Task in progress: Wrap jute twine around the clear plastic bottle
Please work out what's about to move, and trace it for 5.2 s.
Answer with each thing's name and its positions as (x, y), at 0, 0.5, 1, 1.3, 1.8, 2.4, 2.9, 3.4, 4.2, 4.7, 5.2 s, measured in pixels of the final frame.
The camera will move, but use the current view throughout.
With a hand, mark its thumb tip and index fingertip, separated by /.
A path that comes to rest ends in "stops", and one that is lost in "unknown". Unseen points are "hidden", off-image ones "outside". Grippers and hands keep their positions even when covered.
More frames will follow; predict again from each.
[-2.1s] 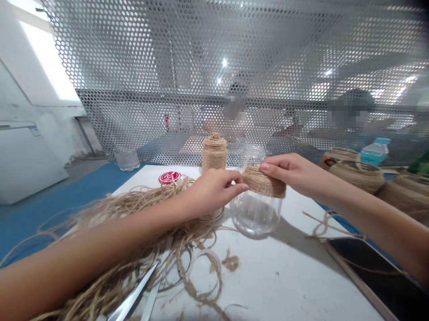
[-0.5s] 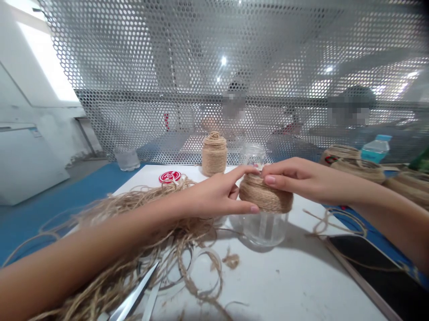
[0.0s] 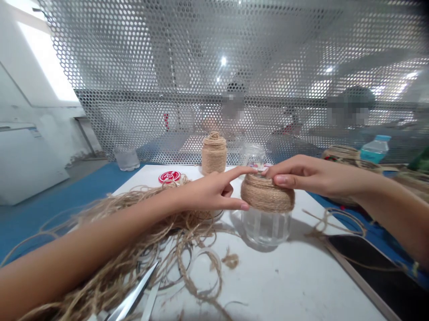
clear plastic bottle partly wrapped in twine: (267, 209) (269, 208) (270, 209) (270, 208) (258, 206) (264, 205) (254, 205) stops
left hand: (250, 208)/(257, 173) (262, 212)/(260, 177) (251, 208)/(258, 169) (252, 206)/(256, 169) (254, 203)/(250, 173) (263, 207)/(257, 164) (255, 205)/(248, 176) (256, 213)/(250, 181) (246, 203)/(252, 167) (244, 202)/(248, 167) (251, 203)/(248, 174)
right hand: (274, 184)/(277, 200) (265, 187)/(273, 197) (269, 184)/(285, 197) (269, 182)/(284, 197) (266, 171)/(264, 187) (261, 177)/(273, 191) (265, 177)/(265, 188) (262, 181)/(262, 193) (264, 177)/(268, 190) (265, 177)/(266, 187) (262, 173)/(266, 185)

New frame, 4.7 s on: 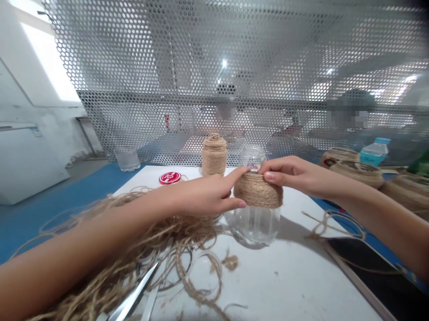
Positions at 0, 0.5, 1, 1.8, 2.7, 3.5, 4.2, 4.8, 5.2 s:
left hand: (245, 204)/(248, 169) (251, 205)/(249, 176) (250, 201)/(245, 176) (246, 198)/(241, 172) (248, 198)/(244, 173) (259, 203)/(258, 170) (250, 199)/(249, 169) (250, 200)/(248, 169) (252, 203)/(249, 174)
right hand: (265, 179)/(266, 189) (262, 176)/(266, 187) (258, 169)/(266, 185) (258, 167)/(262, 181) (258, 167)/(266, 182) (253, 170)/(267, 185) (257, 166)/(271, 180) (257, 166)/(273, 179) unknown

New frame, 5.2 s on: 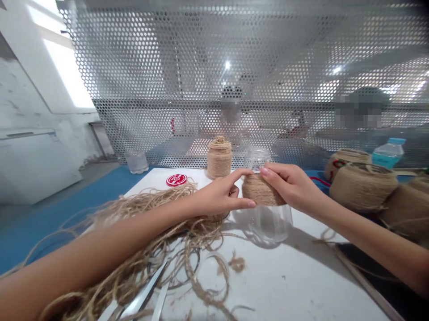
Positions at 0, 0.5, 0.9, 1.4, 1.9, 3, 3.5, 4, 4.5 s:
clear plastic bottle partly wrapped in twine: (267, 208) (267, 209) (270, 207) (267, 206) (260, 201) (241, 146) (241, 148) (239, 148) (242, 154)
left hand: (257, 205)/(254, 177) (259, 209)/(257, 177) (262, 209)/(259, 176) (262, 201)/(259, 170) (258, 201)/(254, 170) (234, 154)/(216, 145) (235, 156)/(216, 146) (233, 154)/(214, 145) (237, 162)/(220, 150)

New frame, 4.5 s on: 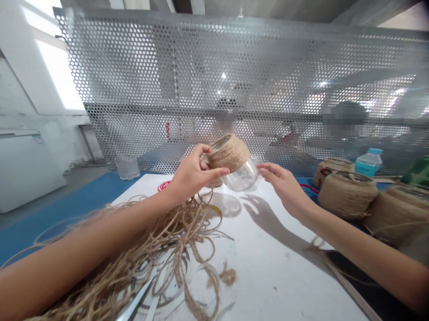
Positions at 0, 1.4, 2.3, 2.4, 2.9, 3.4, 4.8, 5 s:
clear plastic bottle partly wrapped in twine: (233, 162) (248, 223) (259, 230) (259, 229) (256, 210) (252, 210) (258, 219) (260, 213)
left hand: (228, 171)/(212, 158) (242, 211)/(248, 182) (259, 226)/(256, 190) (255, 223)/(255, 185) (243, 204)/(246, 170) (236, 200)/(248, 172) (243, 211)/(248, 178) (240, 204)/(249, 176)
right hand: (261, 170)/(254, 168) (256, 183)/(257, 194) (253, 189)/(260, 211) (254, 189)/(257, 208) (265, 173)/(279, 188) (262, 180)/(273, 192) (263, 188)/(268, 203) (263, 182)/(266, 197)

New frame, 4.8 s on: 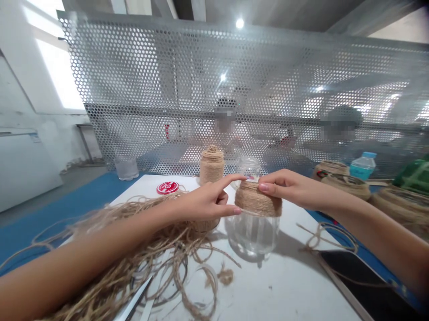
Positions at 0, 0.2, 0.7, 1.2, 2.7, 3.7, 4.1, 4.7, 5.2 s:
clear plastic bottle partly wrapped in twine: (255, 219) (257, 214) (254, 209) (247, 221) (257, 225) (248, 215) (254, 221) stops
left hand: (241, 212)/(246, 180) (238, 205)/(246, 178) (234, 195)/(231, 185) (239, 210)/(244, 180) (241, 215)/(246, 187) (236, 208)/(242, 180) (248, 219)/(251, 185) (236, 210)/(248, 183) (236, 209)/(243, 181)
right hand: (260, 189)/(265, 205) (260, 184)/(263, 199) (260, 182)/(271, 195) (261, 189)/(259, 203) (260, 191)/(274, 203) (258, 181)/(265, 194) (253, 182)/(256, 197) (261, 188)/(267, 197) (261, 187)/(267, 196)

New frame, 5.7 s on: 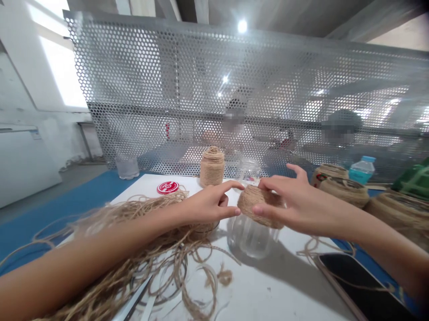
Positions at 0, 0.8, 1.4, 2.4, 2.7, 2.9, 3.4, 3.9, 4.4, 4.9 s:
loose tangle of jute twine: (127, 254) (131, 250) (126, 247) (122, 250) (122, 247) (121, 246) (120, 247) (119, 248) (118, 244) (115, 247)
left hand: (242, 212)/(245, 192) (211, 219)/(199, 219) (168, 182)/(164, 183) (216, 202)/(217, 205) (190, 180)/(186, 187) (168, 173)/(164, 176) unknown
right hand: (255, 208)/(269, 207) (262, 209)/(266, 197) (258, 219)/(267, 206) (258, 214)/(269, 203) (258, 214)/(266, 202) (259, 215)/(267, 203) (259, 215)/(268, 203) (259, 215)/(266, 203) (260, 217)/(269, 205) (260, 214)/(264, 202)

